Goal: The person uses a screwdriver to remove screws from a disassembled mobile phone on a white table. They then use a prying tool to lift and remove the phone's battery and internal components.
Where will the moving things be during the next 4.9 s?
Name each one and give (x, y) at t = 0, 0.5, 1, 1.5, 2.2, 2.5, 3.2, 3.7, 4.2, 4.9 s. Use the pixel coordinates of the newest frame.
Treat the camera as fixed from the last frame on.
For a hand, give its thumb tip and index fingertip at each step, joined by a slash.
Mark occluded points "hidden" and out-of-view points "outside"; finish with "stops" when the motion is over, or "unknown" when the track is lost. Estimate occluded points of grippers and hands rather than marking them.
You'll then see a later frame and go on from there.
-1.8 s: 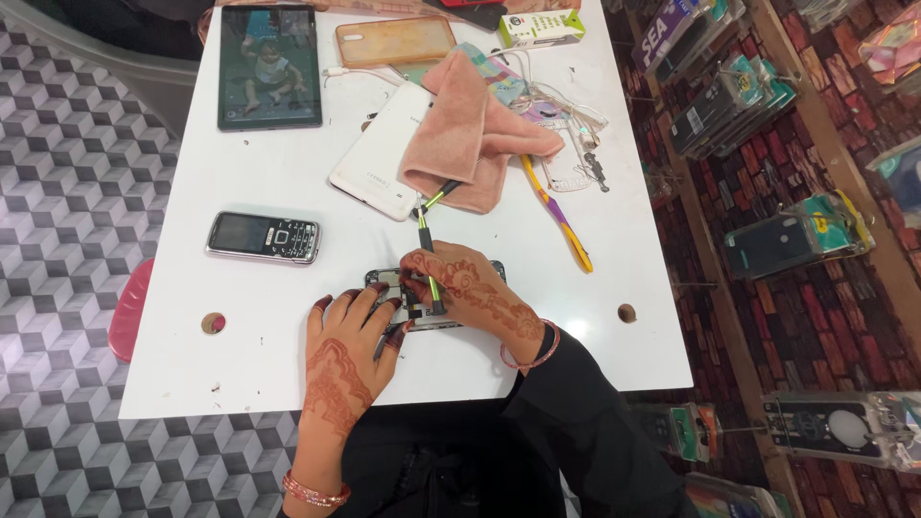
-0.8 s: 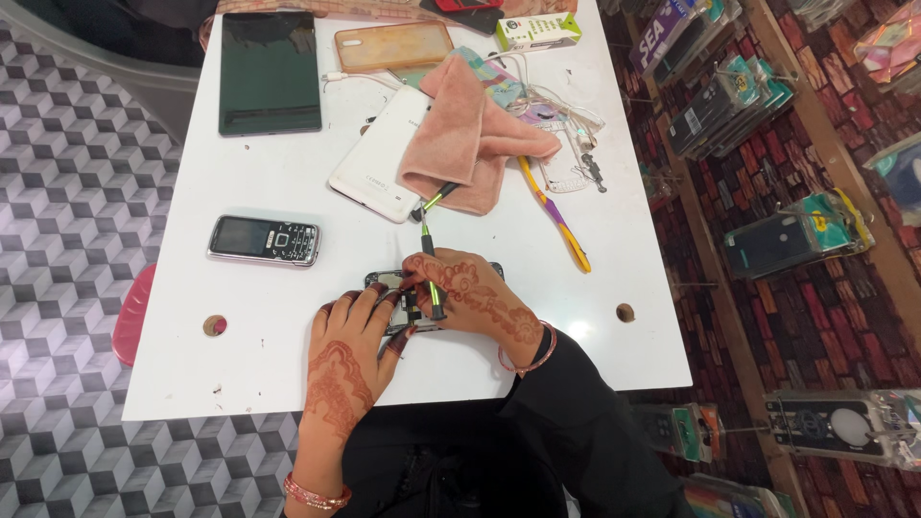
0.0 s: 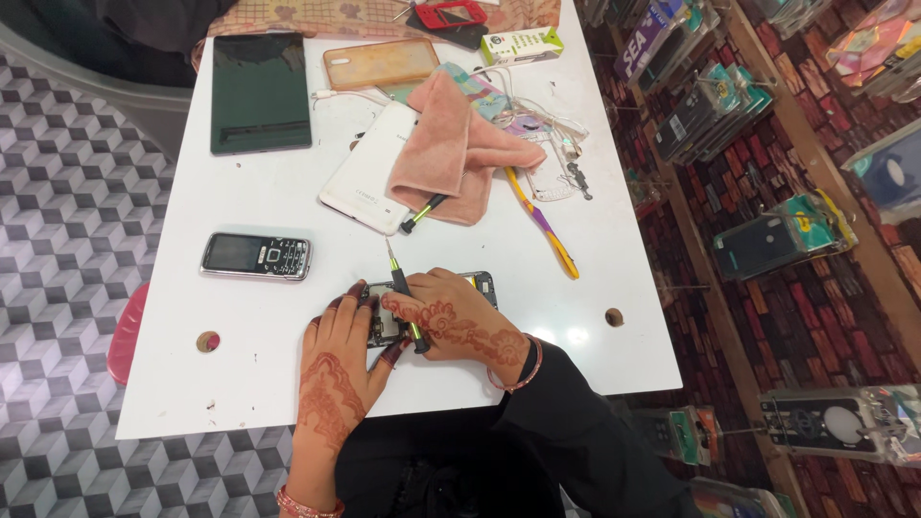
green and black precision screwdriver: (404, 299) (413, 293) (410, 288) (432, 280) (424, 283) (422, 288) (437, 274) (596, 218) (536, 213) (540, 210)
left hand: (399, 344)/(367, 299) (398, 345)/(372, 299) (397, 346)/(375, 302) (400, 343)/(349, 294) (395, 341)/(349, 296) (396, 340)/(342, 288) (387, 337)/(350, 304) (373, 318)/(374, 279) (480, 336)/(468, 274) (471, 276)/(463, 271)
right hand: (414, 339)/(391, 308) (415, 331)/(390, 300) (392, 323)/(388, 294) (406, 282)/(414, 264) (399, 303)/(402, 283) (405, 304)/(397, 281) (425, 288)/(418, 264) (582, 218)/(579, 214) (527, 213)/(532, 213) (536, 218)/(538, 210)

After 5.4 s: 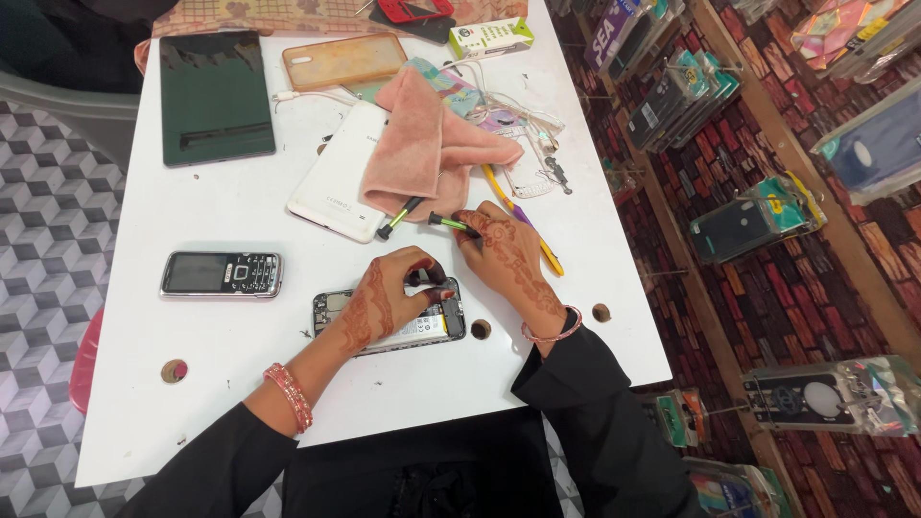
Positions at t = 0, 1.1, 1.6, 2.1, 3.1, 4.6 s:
green and black precision screwdriver: (459, 226) (444, 210) (447, 212) (439, 217) (451, 191) (453, 190)
left hand: (450, 297)/(435, 278) (450, 328)/(436, 270) (449, 325)/(436, 273) (452, 332)/(439, 275) (445, 331)/(444, 273) (455, 327)/(441, 274)
right hand: (458, 235)/(454, 219) (455, 226)/(460, 221) (455, 224)/(456, 215) (453, 233)/(452, 224) (466, 207)/(463, 196) (467, 207)/(464, 192)

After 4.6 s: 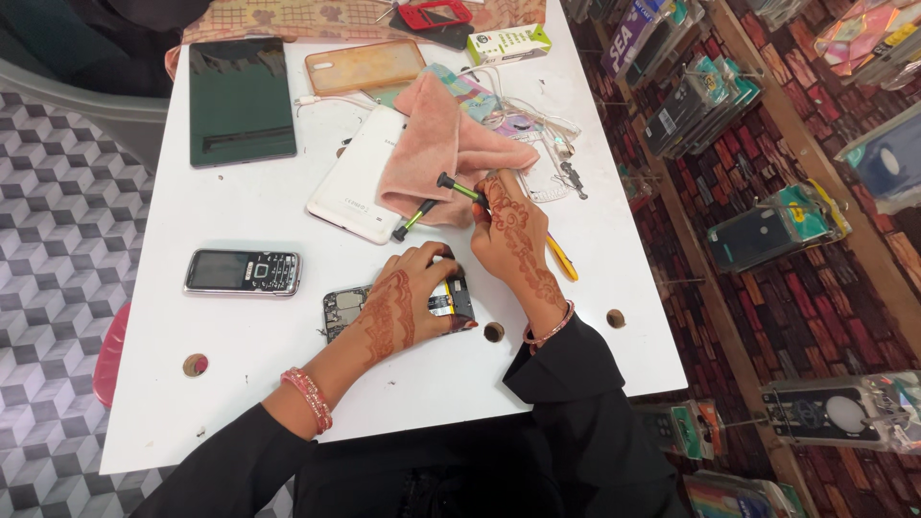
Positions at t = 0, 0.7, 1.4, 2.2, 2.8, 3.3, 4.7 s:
green and black precision screwdriver: (469, 193) (466, 195) (465, 199) (464, 196) (449, 202) (435, 225) (434, 230)
left hand: (468, 329)/(455, 277) (451, 336)/(450, 297) (447, 325)/(450, 290) (447, 325)/(449, 292) (437, 247)/(425, 230) (425, 241)/(431, 234) (424, 237)/(429, 237)
right hand: (482, 210)/(480, 195) (480, 212)/(478, 197) (481, 216)/(476, 201) (481, 216)/(477, 202) (461, 218)/(456, 202) (447, 238)/(430, 219) (437, 242)/(427, 222)

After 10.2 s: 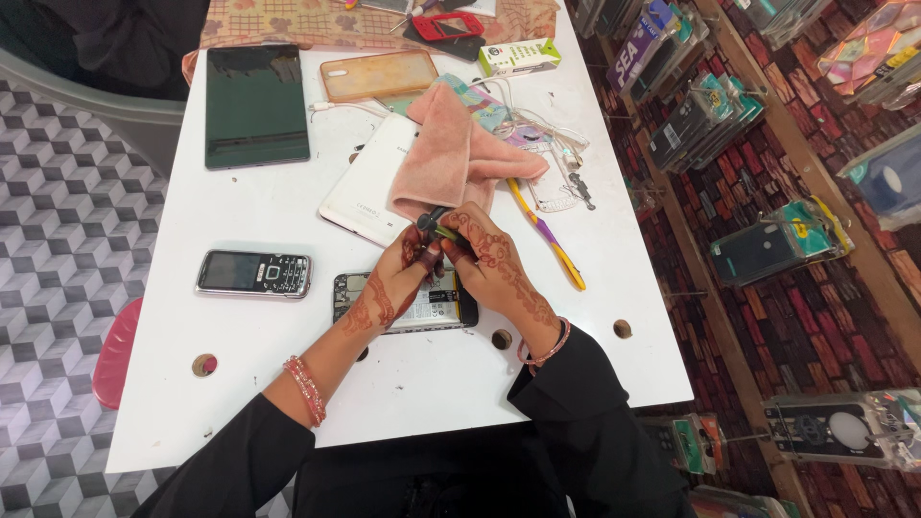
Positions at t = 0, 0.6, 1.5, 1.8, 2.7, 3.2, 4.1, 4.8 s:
green and black precision screwdriver: (448, 233) (453, 232) (451, 227) (489, 207) (472, 259) (471, 262) (473, 252) (470, 250)
left hand: (437, 248)/(443, 240) (434, 248)/(439, 244) (429, 245)/(432, 242) (466, 314)/(457, 272) (452, 318)/(430, 278) (450, 318)/(429, 274) (464, 320)/(435, 280) (472, 299)/(436, 260)
right hand: (446, 243)/(442, 226) (445, 248)/(445, 232) (446, 240)/(446, 227) (474, 217)/(478, 212) (488, 268)/(470, 254) (485, 271)/(468, 257) (489, 264)/(470, 250) (481, 267)/(471, 249)

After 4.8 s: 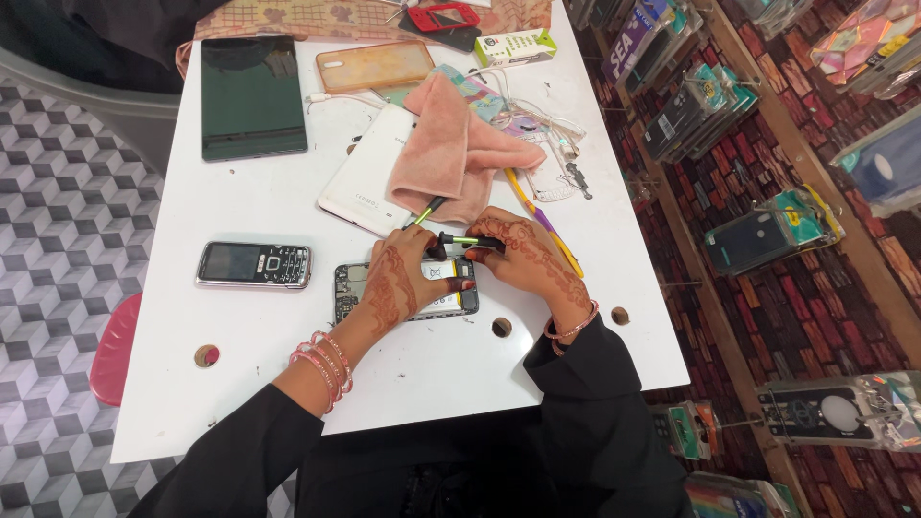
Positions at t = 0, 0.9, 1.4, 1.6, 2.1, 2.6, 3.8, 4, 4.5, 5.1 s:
green and black precision screwdriver: (469, 240) (467, 247) (471, 244) (471, 247) (470, 248) (468, 249) (462, 255) (467, 261) (462, 237) (494, 208)
left hand: (472, 290)/(435, 251) (477, 291)/(439, 253) (459, 267)/(441, 253) (451, 260)/(440, 245) (467, 285)/(444, 252) (468, 285)/(446, 252) (467, 287)/(447, 248) (468, 288)/(448, 249) (470, 289)/(444, 241) (477, 341)/(468, 267)
right hand: (480, 257)/(470, 239) (473, 257)/(469, 246) (473, 256)/(470, 250) (472, 258)/(472, 247) (472, 259)/(472, 247) (476, 259)/(474, 246) (482, 263)/(468, 251) (482, 265)/(473, 253) (490, 251)/(470, 235) (509, 222)/(497, 204)

